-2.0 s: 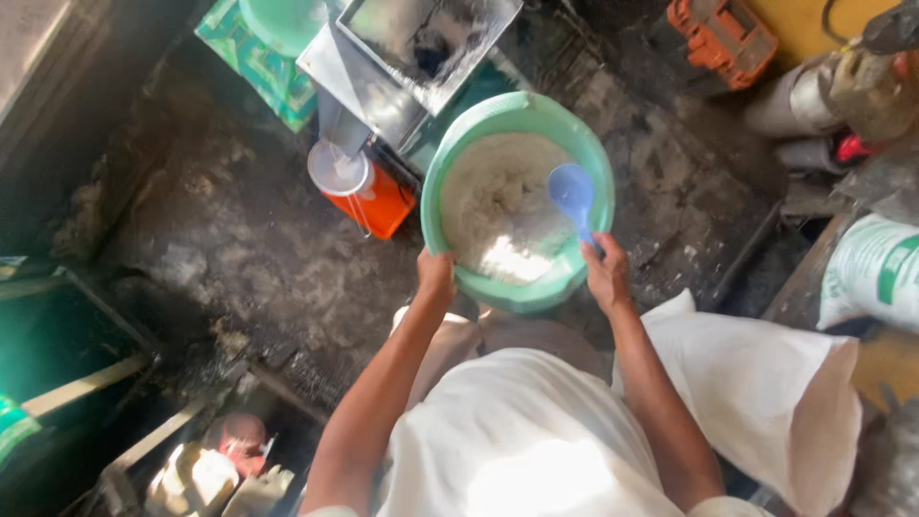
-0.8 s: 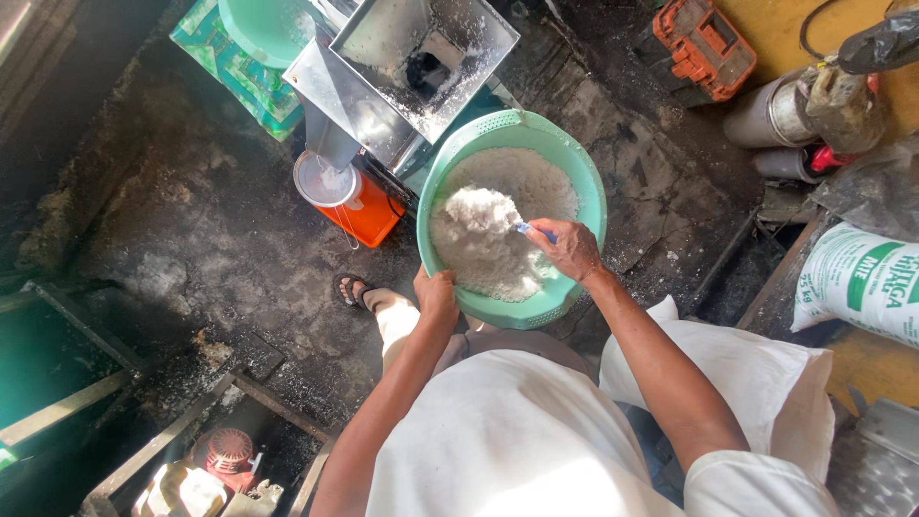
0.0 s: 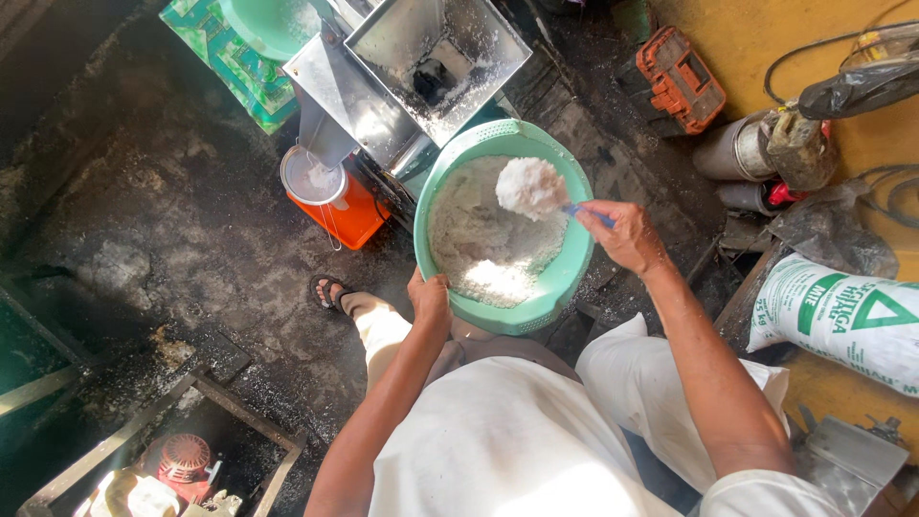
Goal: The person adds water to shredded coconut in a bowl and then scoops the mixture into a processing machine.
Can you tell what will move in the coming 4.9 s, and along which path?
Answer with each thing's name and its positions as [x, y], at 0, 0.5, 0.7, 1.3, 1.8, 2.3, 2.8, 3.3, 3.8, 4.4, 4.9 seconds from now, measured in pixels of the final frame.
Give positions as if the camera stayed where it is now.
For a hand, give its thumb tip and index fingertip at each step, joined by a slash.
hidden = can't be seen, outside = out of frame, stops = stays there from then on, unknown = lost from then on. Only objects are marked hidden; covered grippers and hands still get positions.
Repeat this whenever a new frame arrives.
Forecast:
blue plastic scoop: [553, 200] [468, 62] [462, 41] [561, 248] [518, 259] [525, 242] [530, 111] [483, 38] [520, 159] [509, 270] [529, 255]
right hand: [582, 216]/[574, 219] [509, 94]/[505, 92] [509, 75]/[504, 76] [587, 277]/[589, 283] [537, 264]/[531, 273] [555, 260]/[548, 255] [565, 140]/[556, 135] [539, 94]/[526, 72] [562, 180]/[542, 166] [525, 280]/[519, 274] [553, 273]/[546, 264]

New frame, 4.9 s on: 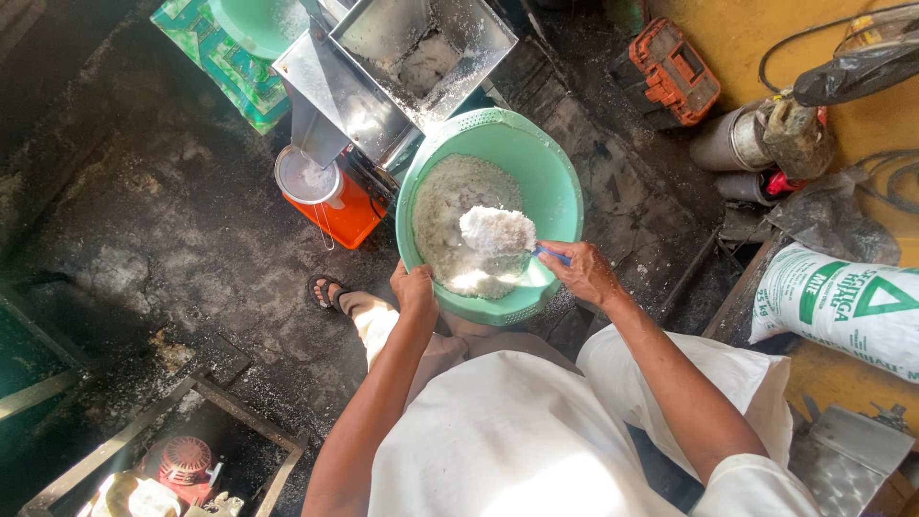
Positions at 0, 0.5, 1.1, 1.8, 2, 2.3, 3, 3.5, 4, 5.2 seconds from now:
blue plastic scoop: [523, 243] [526, 157] [414, 42] [429, 46] [471, 43] [444, 7] [540, 181] [502, 247] [522, 224] [514, 157]
right hand: [546, 260]/[540, 252] [556, 180]/[551, 169] [462, 76]/[460, 77] [447, 32]/[469, 36] [488, 40]/[506, 66] [469, 34]/[477, 26] [570, 215]/[566, 205] [512, 253]/[507, 248] [550, 238]/[544, 233] [569, 187]/[555, 172]

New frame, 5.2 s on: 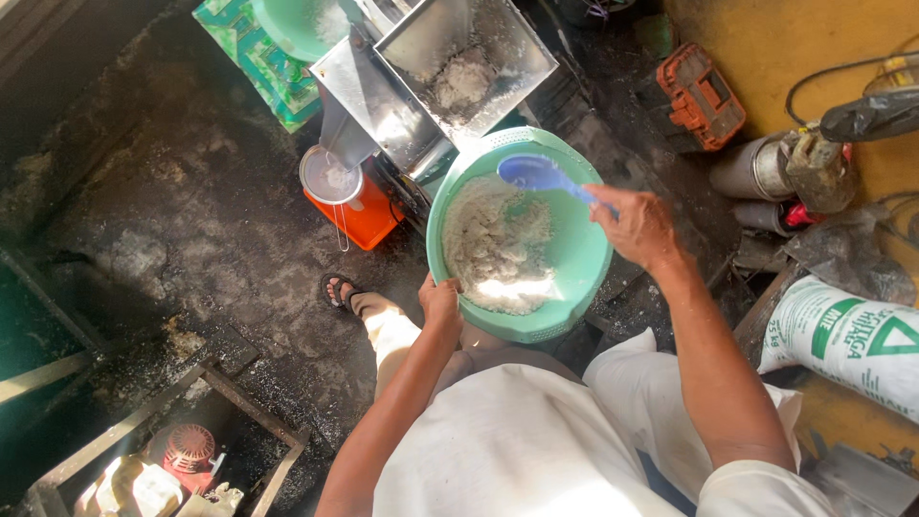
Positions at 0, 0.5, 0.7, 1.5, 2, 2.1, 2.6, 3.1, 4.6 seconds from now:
green plastic basin: [518, 234] [514, 222] [514, 226] [517, 225] [523, 237] [518, 239] [366, 270] [248, 294] [226, 276]
blue plastic scoop: [546, 177] [510, 220] [572, 197] [518, 240] [553, 126] [530, 77] [470, 80] [463, 55] [477, 99]
left hand: [462, 295]/[453, 273] [456, 288]/[444, 265] [456, 292]/[444, 268] [464, 289]/[446, 267] [464, 295]/[456, 273] [459, 303]/[453, 286] [362, 363]/[343, 355] [257, 381]/[234, 378] [242, 362]/[222, 353]
right hand: [600, 210]/[585, 194] [558, 243]/[539, 240] [599, 238]/[591, 228] [543, 265]/[536, 258] [582, 167]/[577, 150] [569, 125]/[557, 106] [524, 97]/[517, 107] [497, 91]/[501, 93] [519, 101]/[525, 128]

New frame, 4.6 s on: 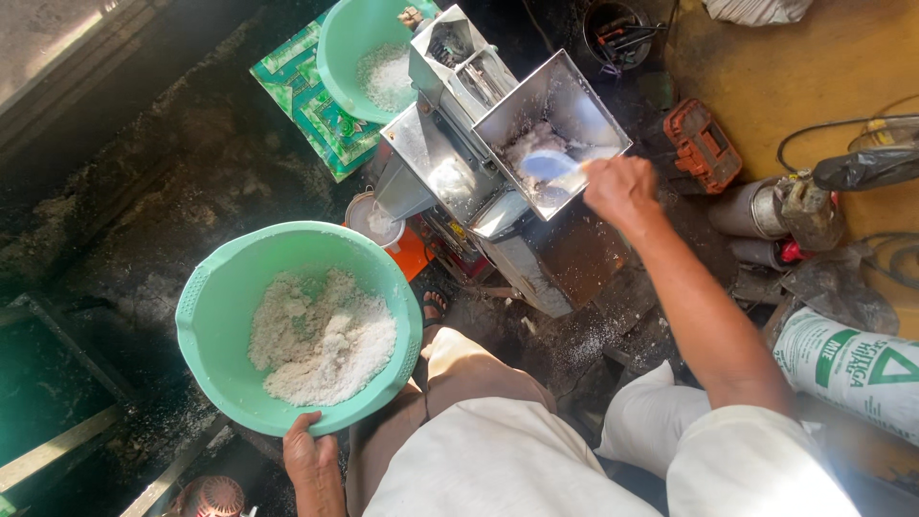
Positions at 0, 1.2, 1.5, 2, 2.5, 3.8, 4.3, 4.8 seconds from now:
green plastic basin: [300, 329] [310, 320] [309, 322] [312, 336] [333, 348] [549, 315] [591, 268] [594, 268]
blue plastic scoop: [556, 167] [537, 169] [592, 123] [552, 144] [542, 169] [648, 310] [591, 249] [626, 268]
left hand: [321, 416]/[297, 407] [329, 404]/[311, 401] [330, 411]/[304, 403] [340, 427]/[310, 416] [349, 437]/[330, 430] [494, 379]/[484, 358] [538, 322]/[528, 301] [547, 317]/[532, 299]
right hand: [598, 171]/[601, 194] [573, 174]/[567, 178] [615, 147]/[617, 142] [583, 144]/[586, 161] [573, 179]/[571, 194] [671, 364]/[667, 342] [612, 275]/[602, 269] [651, 305]/[638, 302]

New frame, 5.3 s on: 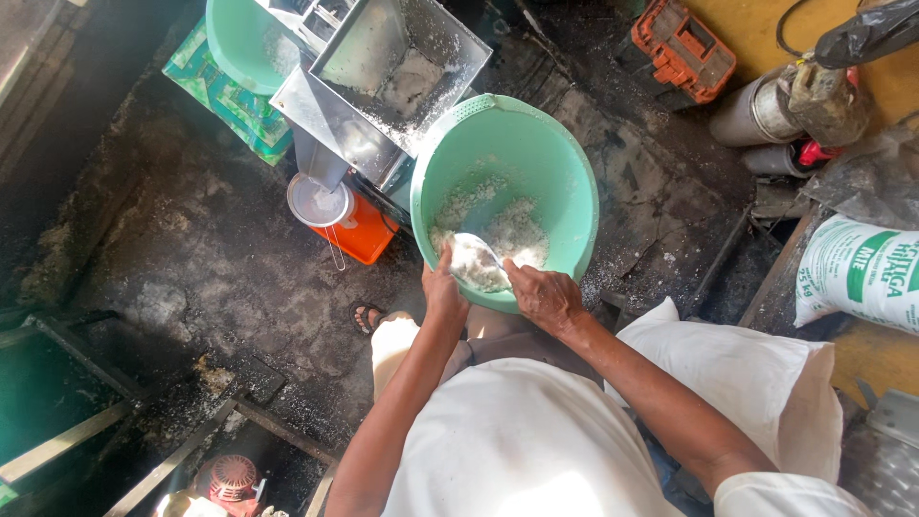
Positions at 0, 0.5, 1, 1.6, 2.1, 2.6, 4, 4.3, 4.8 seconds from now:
green plastic basin: [504, 203] [508, 199] [498, 205] [503, 217] [496, 205] [493, 229] [371, 303] [378, 297] [333, 264]
blue plastic scoop: [482, 253] [511, 247] [530, 216] [420, 45] [477, 65] [537, 192] [347, 352] [360, 358] [390, 295]
left hand: [451, 245]/[447, 244] [453, 239]/[446, 235] [441, 253]/[437, 255] [447, 247]/[442, 250] [445, 250]/[438, 251] [433, 305]/[426, 280] [323, 385]/[311, 342] [320, 381]/[316, 350] [289, 359]/[278, 331]
right hand: [516, 281]/[509, 272] [542, 267]/[530, 255] [565, 234]/[553, 224] [449, 57]/[471, 71] [532, 114]/[520, 91] [578, 247]/[567, 223] [369, 395]/[362, 373] [380, 387]/[378, 368] [413, 327]/[409, 308]

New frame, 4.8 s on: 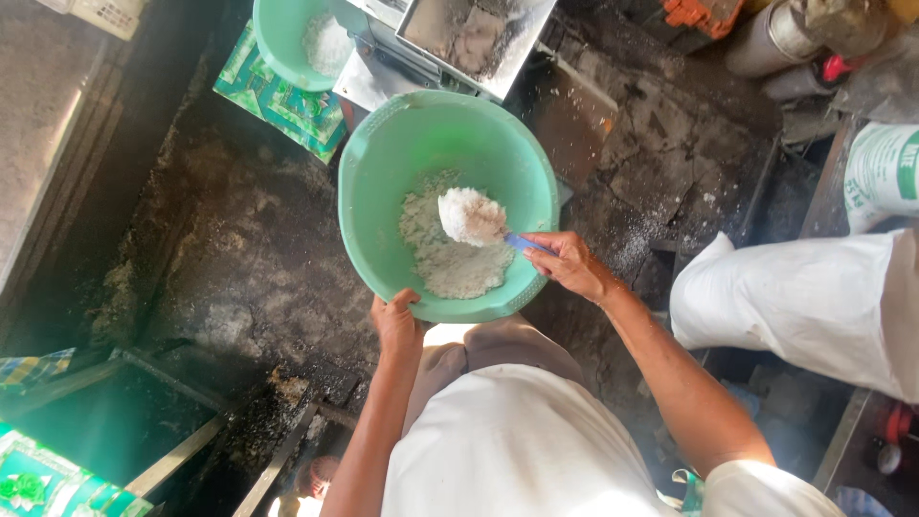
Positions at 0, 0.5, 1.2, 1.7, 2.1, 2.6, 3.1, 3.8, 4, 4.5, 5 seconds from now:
green plastic basin: [448, 207] [351, 207] [273, 280] [158, 203] [148, 185] [180, 166] [155, 83] [168, 5] [164, 4] [166, 7] [170, 23]
blue plastic scoop: [500, 233] [507, 15] [486, 8] [464, 31] [429, 26] [313, 151] [301, 91] [319, 36] [339, 30] [333, 20] [328, 40]
left hand: [423, 303]/[406, 281] [371, 315]/[344, 307] [317, 358]/[305, 362] [174, 296]/[161, 309] [149, 285]/[148, 274] [176, 272]/[170, 257] [130, 156]/[115, 153] [135, 64]/[128, 53] [132, 58]/[124, 48] [133, 53]/[121, 48] [133, 73]/[117, 72]
right hand: [529, 257]/[518, 243] [536, 63]/[530, 53] [519, 28]/[514, 22] [496, 58]/[493, 52] [442, 87]/[456, 68] [324, 212]/[331, 200] [292, 133]/[305, 120] [319, 34]/[333, 42] [321, 56]/[324, 70] [330, 46]/[340, 40] [309, 93]/[323, 76]

